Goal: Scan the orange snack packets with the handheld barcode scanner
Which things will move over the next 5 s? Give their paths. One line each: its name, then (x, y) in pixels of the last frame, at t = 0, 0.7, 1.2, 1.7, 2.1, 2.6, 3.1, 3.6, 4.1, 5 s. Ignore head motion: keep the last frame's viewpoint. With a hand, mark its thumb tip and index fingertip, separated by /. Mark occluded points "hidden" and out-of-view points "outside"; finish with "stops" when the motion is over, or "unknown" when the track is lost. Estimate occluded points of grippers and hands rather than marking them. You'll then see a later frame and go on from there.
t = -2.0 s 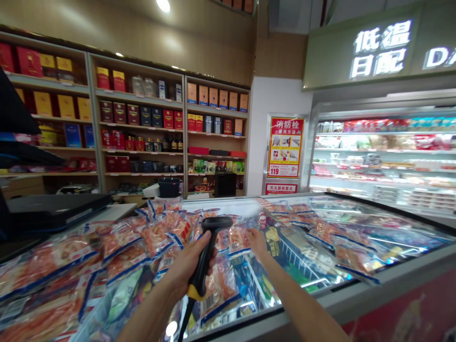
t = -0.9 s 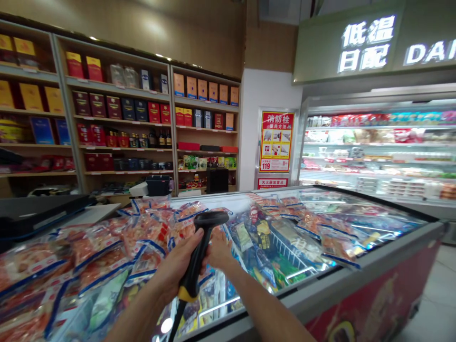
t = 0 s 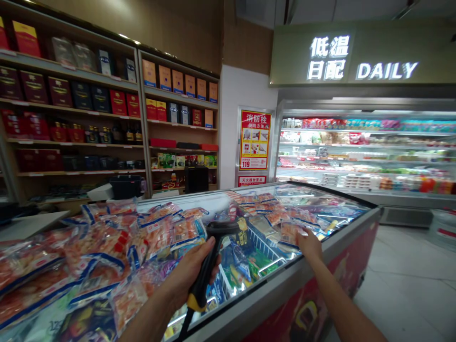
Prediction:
black and yellow barcode scanner: (210, 256) (174, 270) (163, 269) (139, 268) (182, 259) (202, 251) (179, 258) (162, 263) (175, 267) (140, 256)
orange snack packet: (294, 233) (232, 220) (219, 219) (184, 246) (181, 239) (181, 239) (181, 239) hidden hidden hidden
orange snack packet: (278, 218) (278, 218) (278, 218) (278, 218) (278, 218) (262, 222) (240, 230) (229, 223) (230, 217) (208, 212)
left hand: (216, 239)/(220, 253) (178, 251)/(186, 266) (166, 251)/(171, 268) (146, 249)/(152, 265) (187, 243)/(192, 258) (206, 237)/(212, 247) (186, 242)/(191, 256) (166, 246)/(170, 262) (181, 245)/(188, 261) (146, 238)/(156, 255)
right hand: (299, 232)/(302, 229) (244, 220)/(247, 212) (230, 219)/(234, 211) (189, 239)/(193, 226) (242, 221)/(246, 213) (265, 228)/(263, 219) (251, 225)/(254, 222) (236, 230)/(238, 219) (242, 221)/(245, 210) (220, 215)/(222, 204)

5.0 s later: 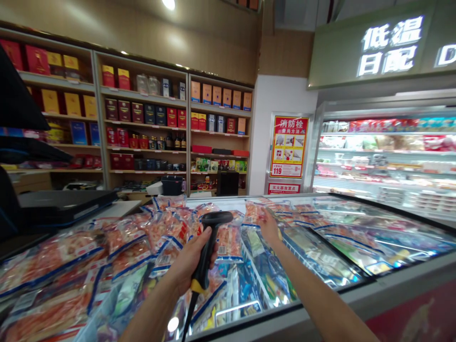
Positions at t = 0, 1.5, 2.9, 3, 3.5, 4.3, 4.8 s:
black and yellow barcode scanner: (208, 242) (238, 240) (243, 240) (241, 240) (235, 251) (202, 250) (225, 248)
orange snack packet: (255, 214) (210, 219) (210, 219) (210, 219) (210, 219) hidden hidden
orange snack packet: (306, 219) (296, 217) (285, 228) (284, 229) (277, 217) (233, 231) (239, 235)
orange snack packet: hidden (284, 208) (284, 208) (284, 208) (284, 208) (284, 208) (291, 221)
left hand: (212, 228)/(218, 244) (241, 227)/(244, 243) (247, 227)/(250, 240) (245, 227)/(248, 241) (239, 236)/(242, 254) (208, 234)/(211, 249) (229, 233)/(233, 246)
right hand: (261, 219)/(262, 208) (284, 223)/(287, 216) unknown

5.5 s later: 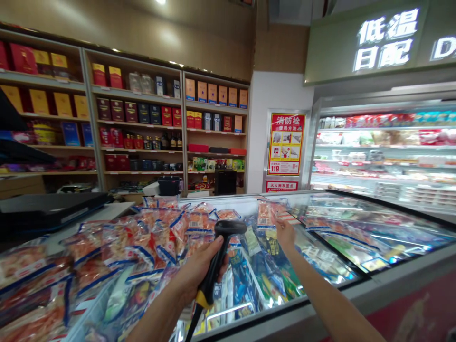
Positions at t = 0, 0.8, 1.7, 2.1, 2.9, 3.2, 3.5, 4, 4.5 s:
black and yellow barcode scanner: (219, 254) (226, 264) (218, 251) (203, 243) (239, 229) (238, 232) (234, 249) (236, 268) (232, 275)
orange snack packet: (268, 215) (258, 213) (259, 212) (227, 233) (199, 221) stops
orange snack packet: hidden (279, 208) (279, 208) (279, 208) (276, 204) (273, 206) (276, 212) (273, 220) (270, 223)
left hand: (224, 238)/(228, 256) (232, 243)/(239, 257) (223, 233)/(227, 249) (207, 226)/(213, 242) (242, 220)/(244, 231) (241, 221)/(243, 232) (238, 231)/(244, 244) (239, 248)/(248, 260) (232, 252)/(246, 267)
right hand: (278, 223)/(277, 223) (267, 220)/(267, 223) (270, 221)/(269, 222) (236, 214)/(234, 217) (277, 212)/(279, 215) (281, 218)/(280, 219) (283, 226)/(283, 228) (281, 238)/(282, 239) (280, 241)/(280, 242)

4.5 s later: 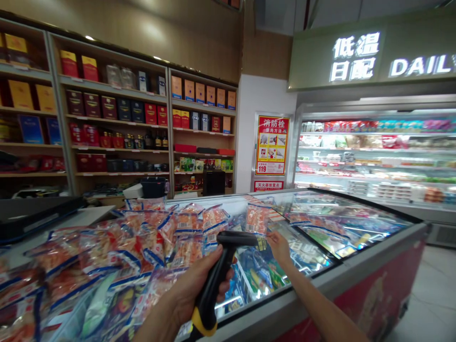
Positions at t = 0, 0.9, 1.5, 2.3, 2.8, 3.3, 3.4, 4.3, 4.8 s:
black and yellow barcode scanner: (222, 270) (211, 268) (222, 276) (218, 264) (217, 267) (203, 262) (194, 259) (194, 254) (234, 242)
orange snack packet: (257, 220) (257, 236) (262, 226) (257, 226) (257, 229) (249, 235) (237, 237) (205, 240) (199, 245)
left hand: (222, 248)/(235, 262) (215, 246)/(223, 260) (222, 252)/(234, 269) (220, 244)/(232, 255) (221, 244)/(230, 257) (207, 243)/(216, 252) (198, 241)/(206, 250) (198, 238)/(204, 249) (237, 228)/(240, 237)
right hand: (267, 237)/(267, 238) (255, 244)/(253, 233) (269, 226)/(270, 229) (267, 229)/(268, 232) (266, 231)/(267, 233) (258, 235)/(259, 237) (247, 237)/(248, 239) (207, 234)/(213, 220) (302, 217)/(306, 216)

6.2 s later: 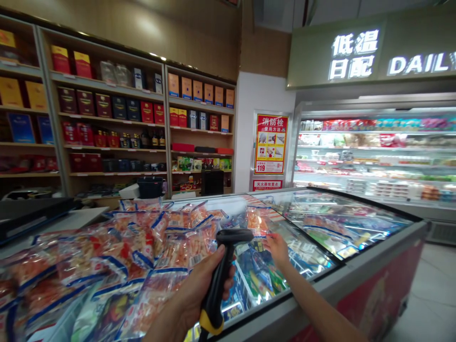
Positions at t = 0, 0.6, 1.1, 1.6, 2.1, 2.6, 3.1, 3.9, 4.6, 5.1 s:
black and yellow barcode scanner: (223, 269) (225, 269) (223, 268) (222, 268) (213, 270) (240, 271) (243, 265) (245, 253) (248, 259) (248, 282)
orange snack packet: (259, 224) (258, 226) (265, 250) (251, 249) (252, 248) (258, 230) (260, 242) (262, 241) (263, 241) (265, 246)
left hand: (225, 247)/(235, 256) (228, 248)/(236, 259) (225, 248)/(233, 261) (224, 249)/(232, 258) (218, 247)/(226, 258) (241, 247)/(252, 260) (241, 241)/(255, 254) (249, 227)/(258, 244) (251, 229)/(259, 248) (253, 246)/(271, 272)
right hand: (267, 235)/(269, 236) (267, 238)/(268, 238) (271, 225)/(268, 227) (249, 246)/(252, 235) (258, 239)/(261, 244) (267, 236)/(267, 235) (266, 236)/(266, 236) (267, 236)/(267, 236) (269, 235)/(269, 234) (272, 236)/(271, 237)

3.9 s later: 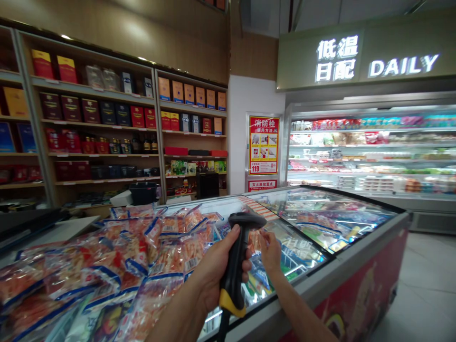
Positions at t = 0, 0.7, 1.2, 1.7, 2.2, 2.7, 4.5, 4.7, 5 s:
black and yellow barcode scanner: (237, 253) (239, 258) (238, 279) (236, 277) (185, 265) (197, 260) (229, 255) (228, 260) (216, 273)
orange snack packet: (255, 240) (255, 241) (258, 245) (259, 245) (234, 234) (210, 226) (219, 229) stops
orange snack packet: (308, 219) (308, 219) (308, 219) (308, 219) (308, 219) (308, 219) (308, 219) (286, 227) (271, 232)
left hand: (241, 228)/(250, 243) (242, 229)/(250, 247) (242, 245)/(260, 268) (242, 243)/(258, 267) (189, 241)/(199, 251) (201, 239)/(208, 252) (227, 236)/(236, 250) (224, 240)/(234, 253) (216, 249)/(226, 261)
right hand: (261, 235)/(261, 236) (263, 235)/(263, 234) (266, 236)/(265, 237) (264, 235)/(265, 237) (247, 228)/(248, 229) (220, 228)/(218, 224) unknown

